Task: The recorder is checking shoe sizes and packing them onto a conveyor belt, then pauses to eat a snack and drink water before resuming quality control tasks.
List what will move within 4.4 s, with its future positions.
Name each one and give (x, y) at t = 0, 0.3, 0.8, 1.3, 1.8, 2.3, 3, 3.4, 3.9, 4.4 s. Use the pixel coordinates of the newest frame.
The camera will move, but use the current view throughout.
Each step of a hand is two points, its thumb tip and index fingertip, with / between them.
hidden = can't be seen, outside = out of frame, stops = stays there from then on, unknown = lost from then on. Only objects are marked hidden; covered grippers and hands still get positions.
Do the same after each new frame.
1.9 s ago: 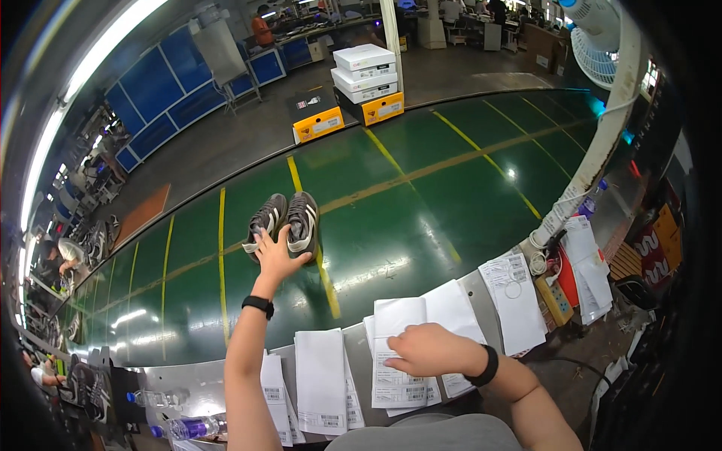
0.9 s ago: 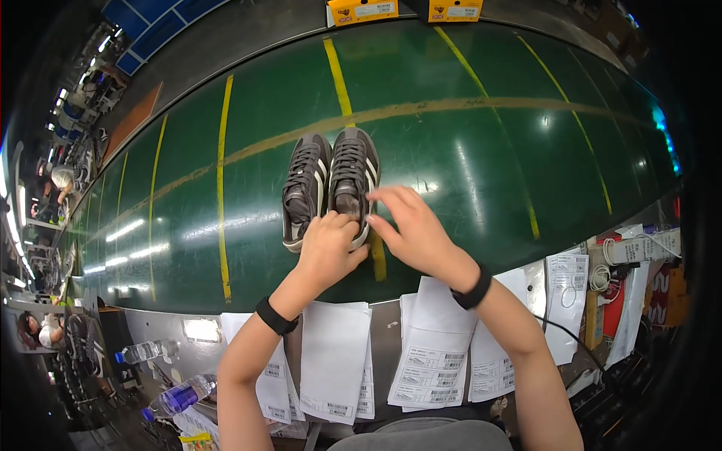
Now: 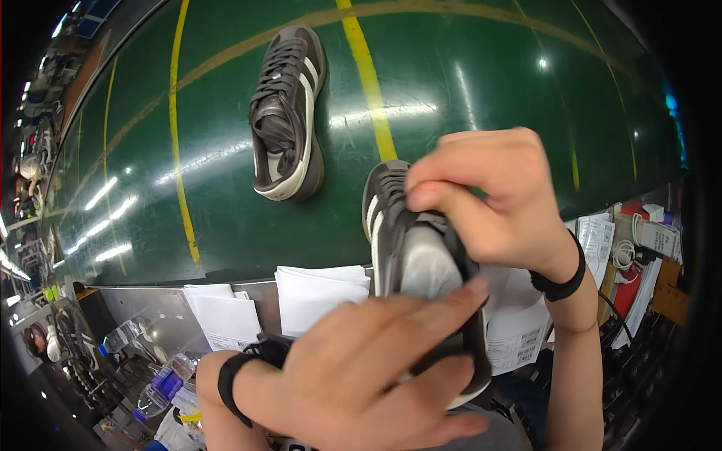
gray sneaker with white stripes: (287, 113) (294, 99) (372, 266) (367, 94) (367, 94) (298, 54) outside outside outside (146, 239)
gray sneaker with white stripes: (420, 265) (422, 76) (410, 96) (410, 96) (462, 80) outside outside outside outside (608, 179)
left hand: (458, 411)/(449, 344) (320, 188)/(300, 167) (410, 398)/(378, 394) (369, 389)/(361, 353) (390, 241)/(334, 171) (296, 68)/(278, 57) (252, 7)/(227, 5) outside outside (152, 307)/(119, 276)
right hand: (420, 186)/(425, 186) (423, 63)/(423, 50) (362, 238)/(366, 236) (380, 143)/(375, 114) (456, 139)/(488, 90) outside outside outside outside (638, 217)/(644, 195)

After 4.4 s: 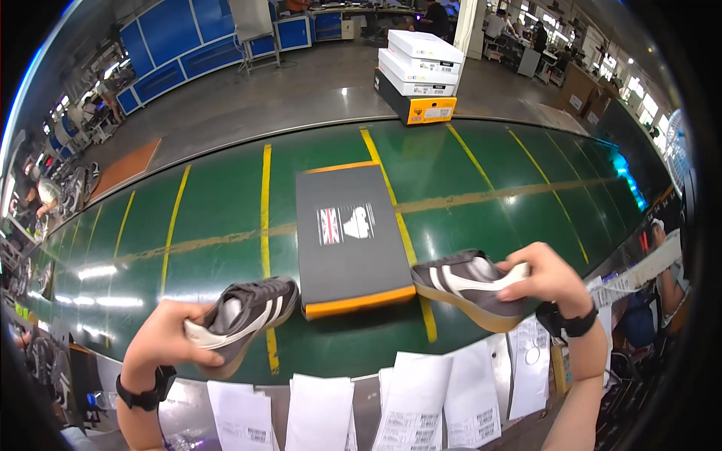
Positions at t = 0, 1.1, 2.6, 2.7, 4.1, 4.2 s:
gray sneaker with white stripes: (243, 319) (338, 302) (345, 298) (345, 285) (373, 283) (373, 283)
gray sneaker with white stripes: (472, 288) (404, 358) (425, 246) stops
black and orange shoebox: (352, 239) (369, 298) (369, 298) (369, 298) (415, 331) (415, 331)
left hand: (218, 361)/(196, 338) (432, 444)/(422, 433) (395, 382)/(384, 379) (387, 360)/(376, 353) (339, 355)/(336, 309) (340, 355)/(336, 308)
right hand: (503, 296)/(512, 282) (400, 332)/(407, 333) (377, 333)/(372, 313) (385, 321)/(380, 298) (486, 315)/(486, 306) (486, 315)/(486, 305)

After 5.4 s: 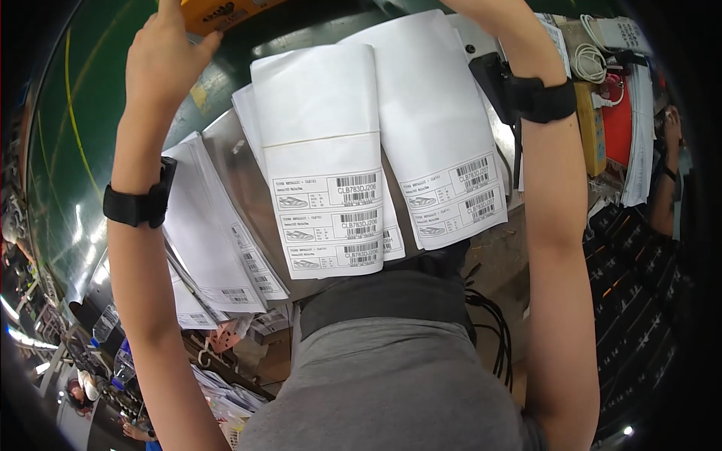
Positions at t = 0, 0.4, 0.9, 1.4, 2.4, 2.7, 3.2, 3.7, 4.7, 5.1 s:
black and orange shoebox: (231, 14) (248, 3) outside outside outside outside outside hidden hidden hidden
left hand: (216, 30)/outside (225, 37)/outside (266, 32)/outside (171, 26)/outside outside outside outside (359, 59)/outside (324, 250)/(297, 208) (216, 407)/(218, 427)
right hand: outside outside outside outside outside outside (529, 282)/(540, 255) unknown

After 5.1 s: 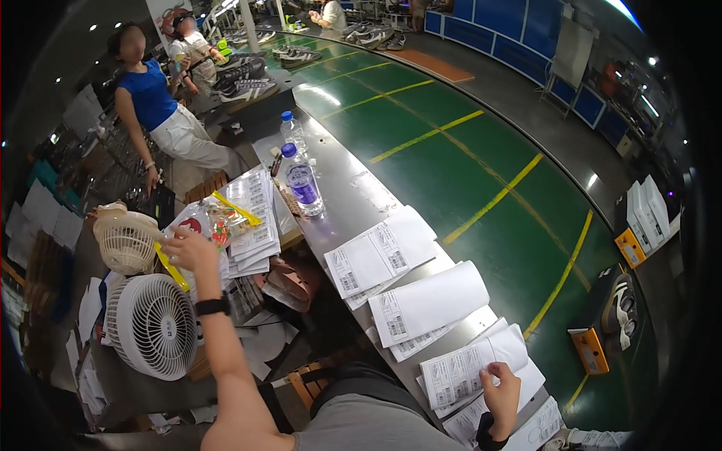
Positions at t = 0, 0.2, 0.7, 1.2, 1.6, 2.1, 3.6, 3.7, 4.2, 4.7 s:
clear snack bag with yellow edges: (209, 231) (207, 233) (190, 230) (456, 314) (498, 394) (454, 388) (462, 398) (462, 393) (446, 373) hidden
left hand: (196, 239)/(170, 230) (164, 267)/(144, 260) (163, 178)/(163, 182) (496, 300)/(471, 306) (552, 384)/(534, 379) (484, 347)/(470, 320) (469, 356)/(463, 357) (464, 346)/(461, 350) (454, 334)/(452, 350) unknown
right hand: (484, 374)/(493, 367) (484, 372)/(493, 364) (488, 368)/(495, 360) (484, 387)/(510, 368) (508, 418)/(513, 417) (448, 397)/(466, 385) (465, 405)/(474, 389) (474, 408)/(486, 390) (548, 434)/(539, 427) unknown

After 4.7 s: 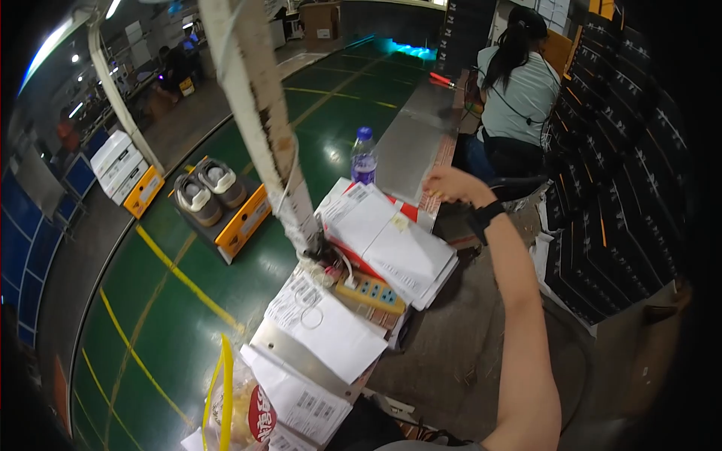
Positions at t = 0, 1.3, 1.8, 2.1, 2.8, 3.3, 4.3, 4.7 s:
clear snack bag with yellow edges: hidden hidden hidden (320, 375) (314, 387) (330, 393) (255, 447) outside
handful of peanuts: (432, 189) (398, 187) (398, 187) (398, 187) hidden hidden hidden hidden
right hand: (422, 186)/(425, 192) (393, 177)/(387, 182) (416, 172)/(404, 177) (375, 403)/(353, 399) (356, 399)/(312, 378) (361, 411)/(338, 400) outside unknown

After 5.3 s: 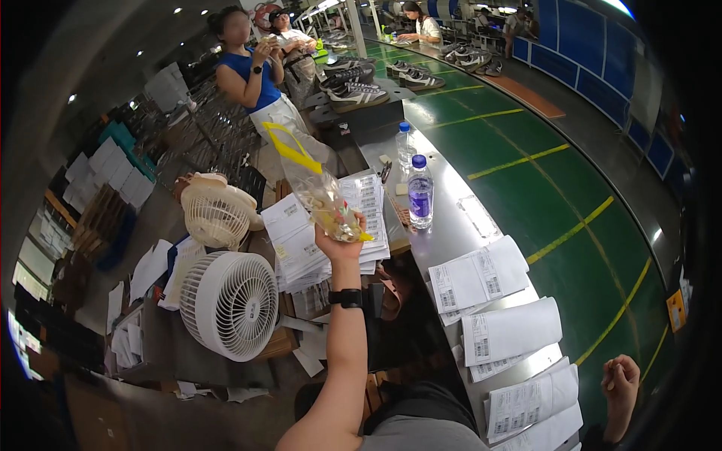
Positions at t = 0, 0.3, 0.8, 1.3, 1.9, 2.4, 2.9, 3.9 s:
clear snack bag with yellow edges: (316, 189) (337, 199) (308, 230) (310, 232) (299, 224) (312, 199) (380, 241) (342, 224)
handful of peanuts: (613, 378) (593, 373) (572, 371) (567, 384) (561, 399) hidden hidden hidden
left hand: (317, 214)/(331, 200) (342, 229)/(361, 221) (334, 248)/(349, 237) (333, 258)/(349, 252) (286, 218)/(287, 224) (285, 206)/(289, 198) (315, 249)/(325, 230) (287, 236)/(297, 225)
right hand: (618, 362)/(615, 363) (597, 359)/(594, 359) (577, 355)/(572, 358) (572, 369)/(568, 372) (562, 385)/(558, 387) outside outside (393, 281)/(392, 251)

